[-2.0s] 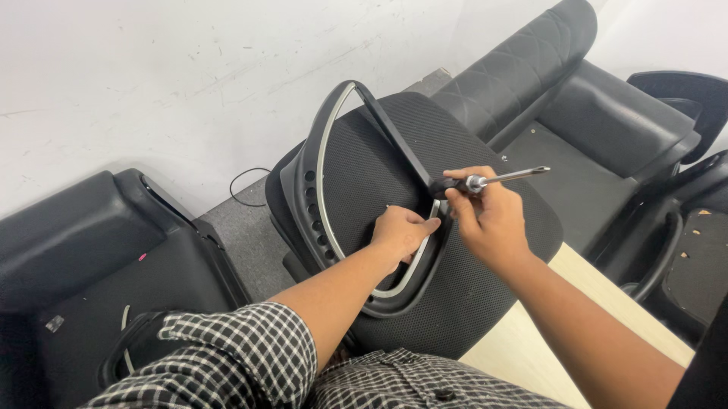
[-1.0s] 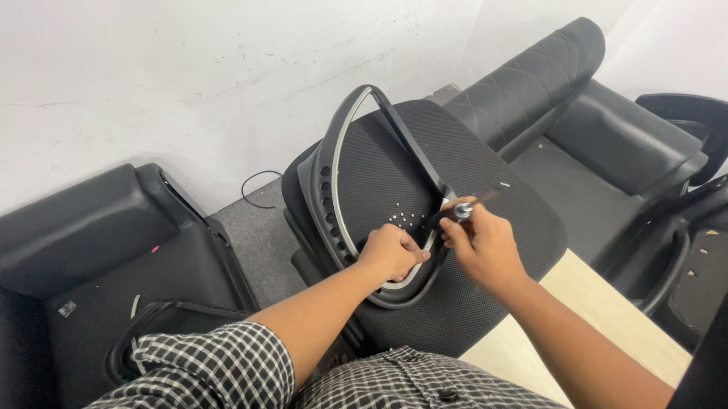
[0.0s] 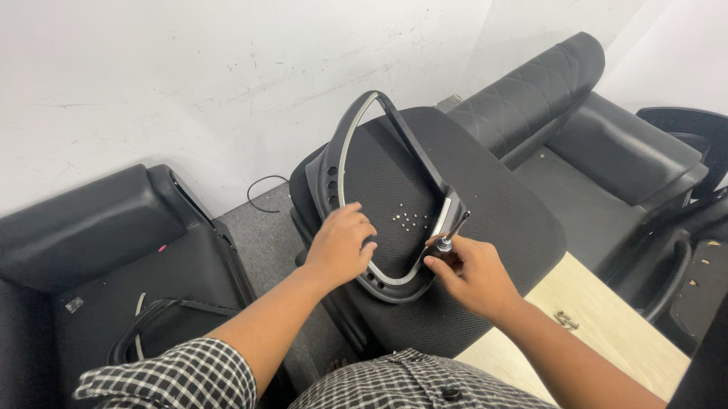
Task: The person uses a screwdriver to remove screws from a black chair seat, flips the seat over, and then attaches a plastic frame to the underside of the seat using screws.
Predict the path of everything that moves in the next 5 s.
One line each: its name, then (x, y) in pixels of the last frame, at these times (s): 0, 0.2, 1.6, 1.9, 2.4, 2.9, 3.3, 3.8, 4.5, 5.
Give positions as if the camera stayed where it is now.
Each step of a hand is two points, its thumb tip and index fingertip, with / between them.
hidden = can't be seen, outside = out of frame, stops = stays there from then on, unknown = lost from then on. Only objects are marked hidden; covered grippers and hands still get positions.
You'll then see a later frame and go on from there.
black-handled screwdriver: (445, 243) (442, 249) (447, 237) (446, 233) (442, 220) (427, 233) (427, 232) (419, 240) (447, 229) (426, 240)
left hand: (373, 246)/(371, 234) (354, 236)/(344, 207) (347, 215)/(390, 252) (345, 211)/(395, 245) (358, 211)/(390, 240) (360, 212)/(390, 243) (364, 212)/(390, 245) (371, 214)/(399, 243) (371, 214)/(397, 240) (377, 219)/(392, 245)
right hand: (429, 258)/(429, 242) (427, 261)/(426, 247) (431, 245)/(434, 230) (430, 243)/(430, 228) (422, 230)/(425, 215) (411, 244)/(412, 228) (408, 246)/(410, 232) (406, 250)/(405, 238) (425, 238)/(426, 225) (418, 251)/(415, 240)

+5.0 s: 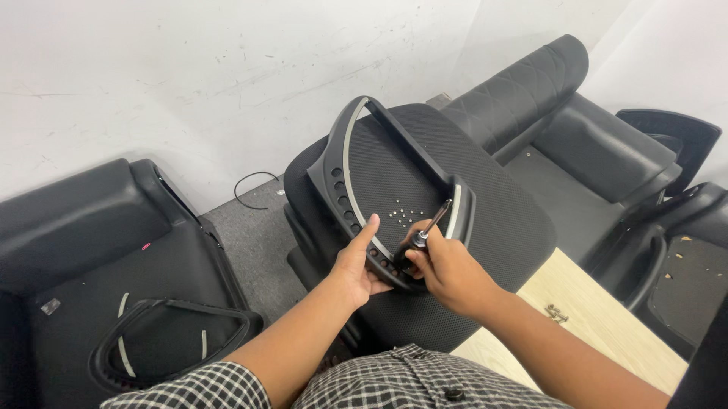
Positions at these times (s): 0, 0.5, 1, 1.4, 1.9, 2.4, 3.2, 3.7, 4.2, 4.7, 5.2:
black plastic armrest frame with silver trim: (387, 197) (387, 195) (384, 193) (386, 189) (389, 191) (388, 197) (395, 206) (397, 216) stops
black-handled screwdriver: (421, 239) (431, 244) (430, 249) (447, 237) (439, 237) (404, 239) (419, 225) (416, 200) (394, 200) (386, 207) (423, 221)
left hand: (371, 217)/(385, 244) (382, 227)/(383, 239) (378, 225)/(387, 243) (374, 226)/(389, 245) (362, 220)/(392, 245) (320, 215)/(377, 236) (356, 215)/(357, 234) (369, 236)/(357, 242) (376, 243)/(358, 240) stops
right hand: (413, 249)/(410, 238) (418, 258)/(416, 245) (418, 262)/(419, 245) (428, 245)/(432, 228) (418, 247)/(420, 229) (393, 247)/(393, 229) (406, 235)/(404, 222) (403, 212)/(401, 195) (381, 210)/(379, 195) (376, 216)/(375, 205) (430, 212)/(423, 213)

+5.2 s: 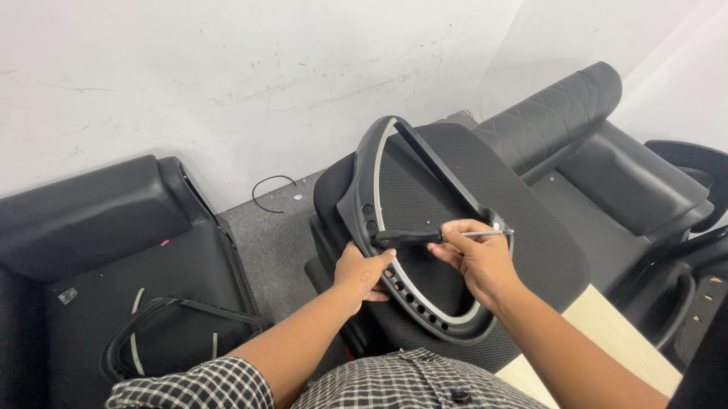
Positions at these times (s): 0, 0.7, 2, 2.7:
black-handled screwdriver: (441, 236) (437, 261) (427, 236) (424, 239)
left hand: (393, 253)/(377, 251) (392, 255)/(376, 249) (386, 240)/(358, 244) (388, 245)/(369, 242)
right hand: (449, 228)/(442, 228) (456, 261)/(448, 269) (438, 248)/(451, 265) (433, 250)/(444, 262)

